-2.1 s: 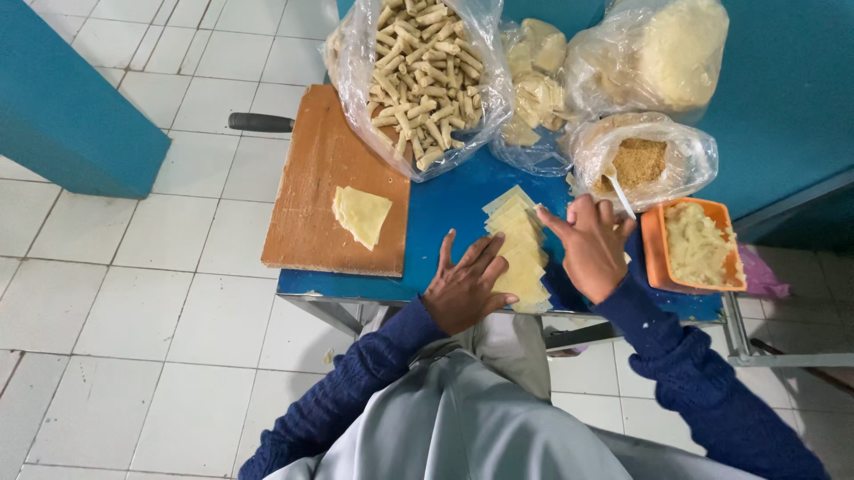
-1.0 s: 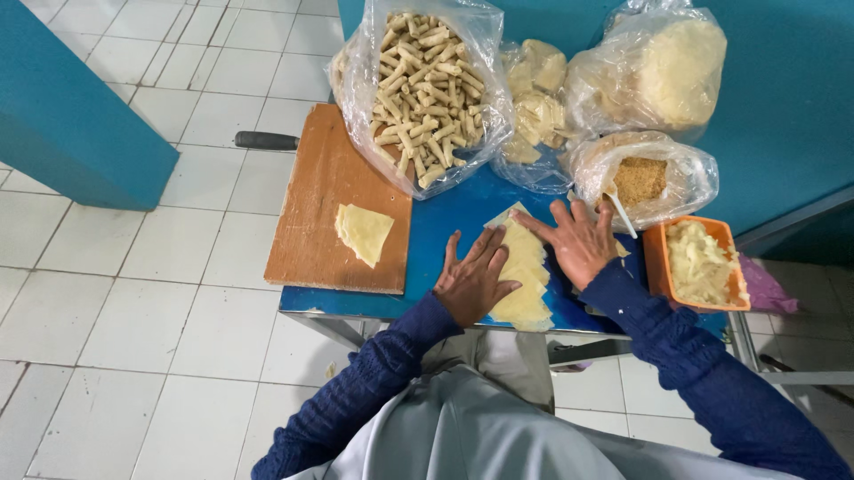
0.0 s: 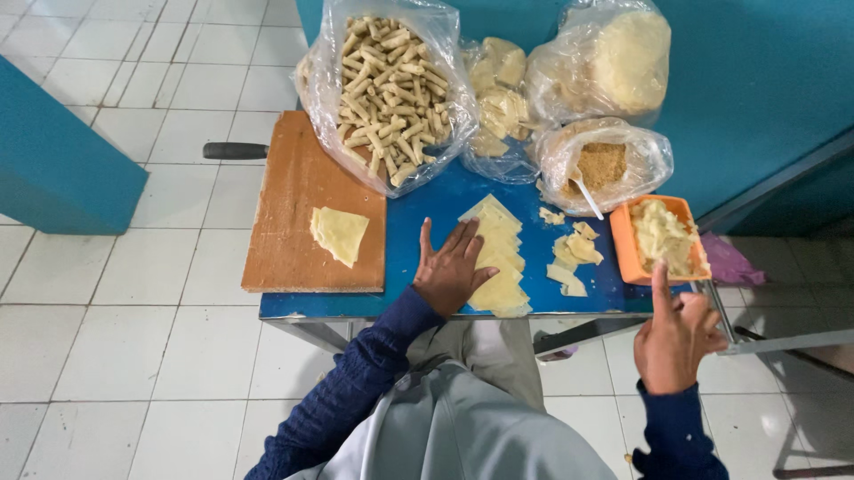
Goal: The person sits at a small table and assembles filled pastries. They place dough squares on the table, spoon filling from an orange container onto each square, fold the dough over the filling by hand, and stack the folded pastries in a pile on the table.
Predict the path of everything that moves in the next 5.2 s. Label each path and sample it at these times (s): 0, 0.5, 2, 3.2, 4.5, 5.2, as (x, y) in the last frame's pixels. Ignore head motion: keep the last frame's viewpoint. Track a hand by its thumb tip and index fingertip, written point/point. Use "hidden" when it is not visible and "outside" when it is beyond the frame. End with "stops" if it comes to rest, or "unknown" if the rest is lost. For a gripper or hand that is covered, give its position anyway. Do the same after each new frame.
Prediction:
small white plastic spoon: (586, 195) (586, 195) (586, 195) (594, 198) (529, 298) (552, 293)
left hand: (495, 271)/(479, 239) (495, 268)/(480, 239) (485, 312)/(489, 292) (481, 302)/(479, 294) (476, 301)/(480, 280) (484, 314)/(488, 282)
right hand: (655, 329)/(661, 264) (528, 234)/(485, 213) (534, 300)/(513, 278) (603, 214)/(602, 203) (559, 315)/(549, 301) (594, 320)/(584, 302)

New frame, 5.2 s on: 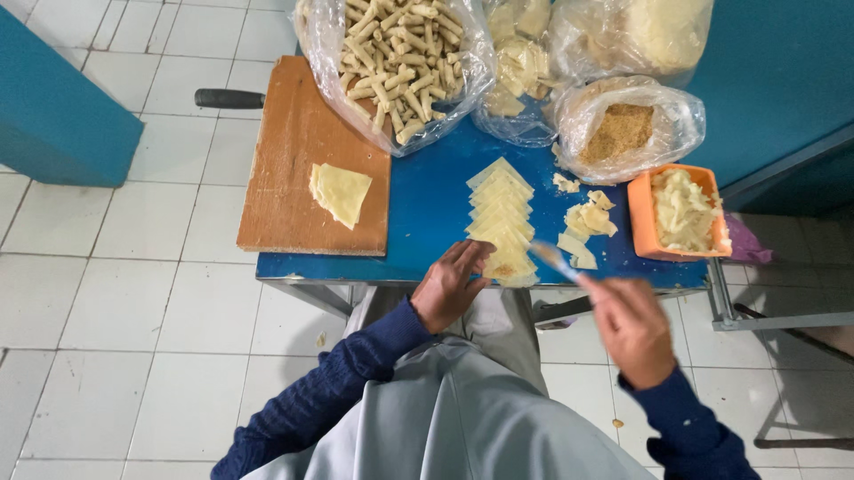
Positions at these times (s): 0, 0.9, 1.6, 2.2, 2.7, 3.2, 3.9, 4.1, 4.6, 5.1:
small white plastic spoon: (559, 264) (608, 163) stops
thin pale yellow pastry wrapper: (508, 265) (506, 262) (501, 264) (499, 267) (499, 265) (500, 235) hidden hidden hidden hidden
small translucent dough scrap: (576, 251) (576, 251) (576, 251) (576, 251) (576, 251) (576, 251) (576, 251) (573, 245) (552, 240) (517, 245)
left hand: (487, 282)/(493, 250) (488, 273)/(493, 257) (491, 255)/(494, 254) (495, 263)/(494, 256) (491, 263)/(492, 251) (492, 290)/(502, 261) (486, 289)/(516, 262) (493, 287)/(503, 257) (468, 240)/(477, 226) (497, 252)/(494, 244)
right hand: (600, 293)/(591, 274) (514, 289)/(527, 263) (512, 262)/(512, 253) (508, 268)/(511, 257) (530, 282)/(510, 250) (514, 245)/(502, 200) (594, 233)/(593, 223) (574, 259)/(587, 247) (572, 241)/(570, 235) (538, 252)/(534, 239)

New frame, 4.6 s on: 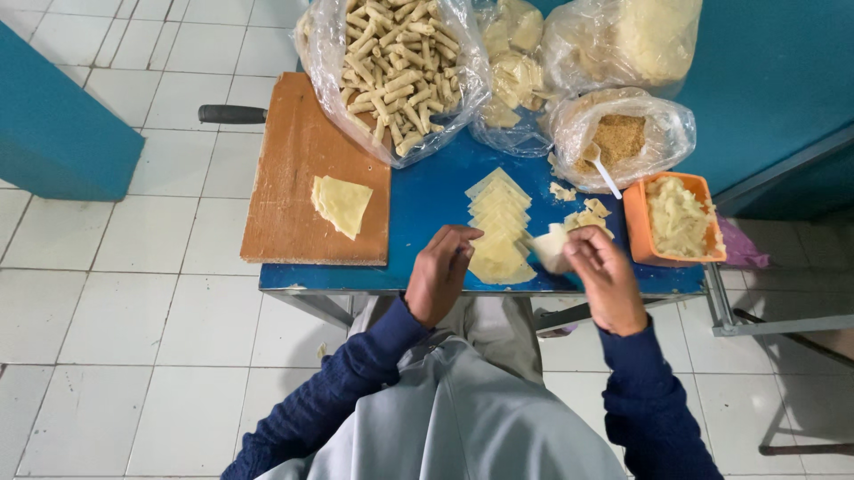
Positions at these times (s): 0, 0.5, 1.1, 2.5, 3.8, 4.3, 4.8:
small white plastic spoon: (602, 172) (602, 172) (602, 172) (607, 171) (548, 267) (609, 168) (600, 172)
small translucent dough scrap: (550, 248) (515, 254) (570, 255) (560, 245) stops
left hand: (468, 249)/(476, 235) (496, 260)/(493, 253) (557, 253)/(549, 225) (471, 269)/(461, 264) (488, 282)/(486, 258) (484, 271)/(487, 255) (482, 272)/(489, 258)
right hand: (570, 248)/(567, 243) (537, 259)/(532, 247) (582, 242)/(578, 231) (620, 189)/(617, 180) (585, 289)/(574, 272) (593, 212)/(593, 203) (514, 288)/(526, 260)

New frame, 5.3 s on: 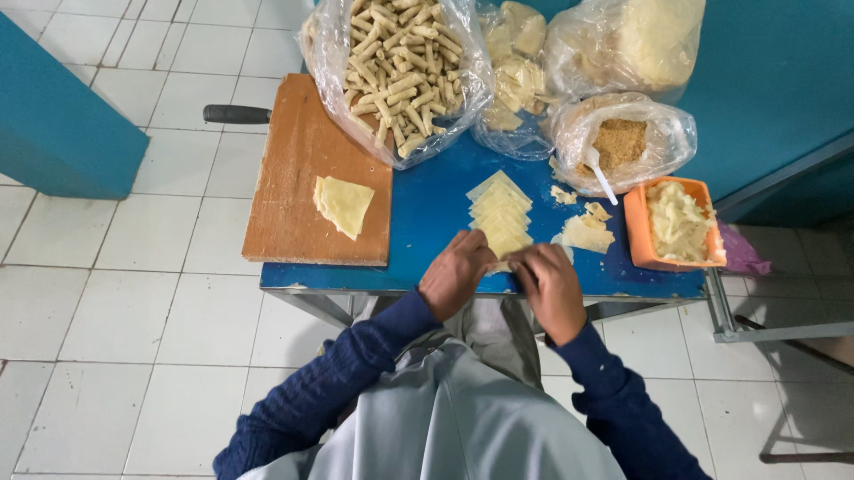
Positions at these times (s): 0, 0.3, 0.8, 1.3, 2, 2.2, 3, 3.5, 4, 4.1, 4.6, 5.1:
thin pale yellow pastry wrapper: (500, 263) (500, 263) (499, 265) (501, 261) (503, 257) (500, 245) (452, 102) hidden hidden hidden hidden hidden
small translucent dough scrap: (560, 244) (560, 244) (560, 244) (560, 244) (560, 244) (560, 244) (560, 244) (554, 243) (509, 245) (495, 238) (517, 243) (538, 248)
left hand: (490, 267)/(491, 264) (491, 256)/(494, 255) (493, 272)/(494, 260) (495, 253)/(493, 252) (496, 262)/(495, 241) (489, 285)/(496, 255) (493, 302)/(504, 274) (473, 272)/(471, 255) (473, 266)/(475, 248) (471, 262)/(472, 246) (486, 265)/(474, 246) (489, 265)/(473, 243)
right hand: (515, 264)/(511, 257) (513, 261)/(510, 253) (512, 271)/(506, 256) (508, 263)/(510, 255) (523, 268)/(512, 246) (527, 261)/(510, 229) (547, 138)/(542, 104) (559, 253)/(562, 247) (518, 244)/(519, 239) (516, 241)/(516, 235) (521, 279)/(519, 268) (604, 198)/(623, 183)

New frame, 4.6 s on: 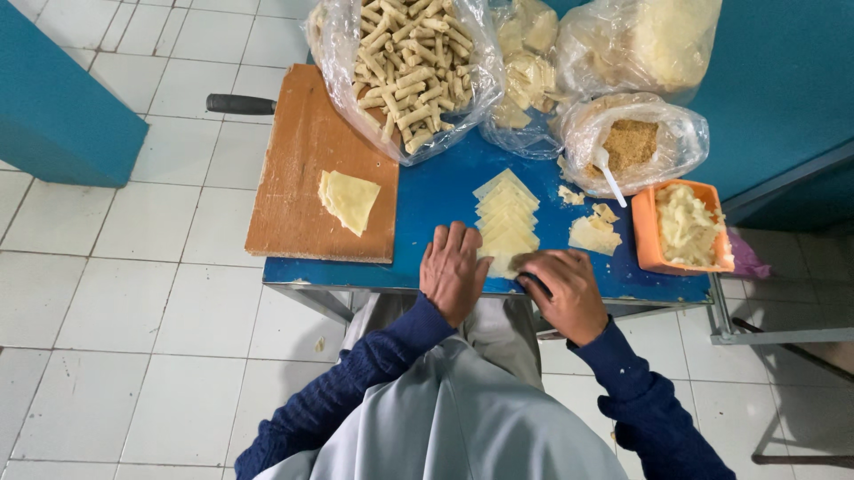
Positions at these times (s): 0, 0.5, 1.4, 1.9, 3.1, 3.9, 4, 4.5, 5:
small white plastic spoon: (610, 177) (609, 178) (611, 179) (583, 213) (525, 262) (634, 162) (620, 163) (602, 175) (602, 175)
small translucent dough scrap: (522, 242) (542, 248) (547, 246) (529, 275) hidden hidden hidden hidden hidden
left hand: (489, 263)/(478, 244) (492, 264)/(477, 241) (540, 241)/(541, 233) (527, 268)/(523, 258) (478, 264)/(468, 252) (491, 260)/(487, 250) (493, 260)/(492, 248) (479, 262)/(483, 244) (491, 261)/(496, 238)
right hand: (524, 278)/(522, 267) (610, 199)/(629, 184) (623, 204)/(621, 190) (606, 241)/(599, 229) (564, 277)/(553, 265) (643, 186)/(648, 171) (636, 181)/(643, 162) (537, 261)/(541, 254) (534, 264)/(533, 250)

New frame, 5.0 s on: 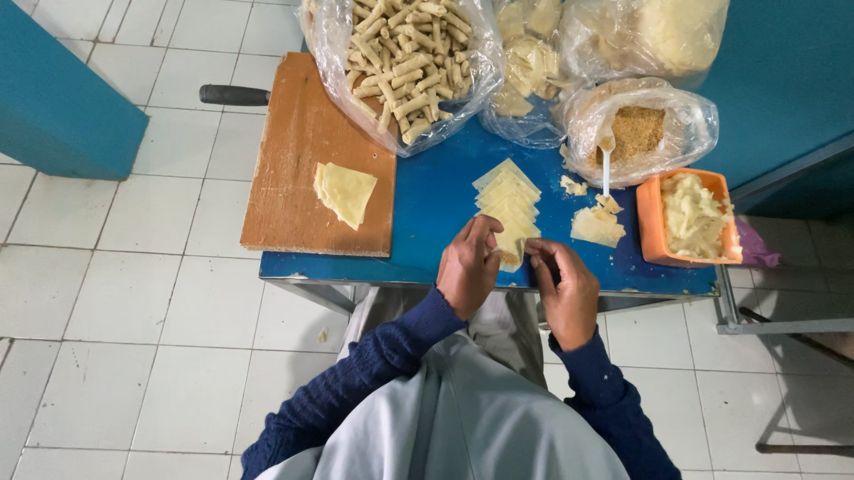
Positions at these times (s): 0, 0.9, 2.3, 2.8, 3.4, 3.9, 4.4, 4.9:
left hand: (492, 253)/(497, 230) (503, 276)/(503, 250) (501, 251)/(500, 244) (500, 254)/(501, 244) (475, 263)/(498, 249) (467, 268)/(488, 252) (470, 266)/(491, 248) (495, 255)/(498, 245)
right hand: (537, 256)/(535, 241) (529, 258)/(529, 250) (515, 249)/(518, 244) (512, 250)/(515, 243) (515, 243)/(515, 240) stops

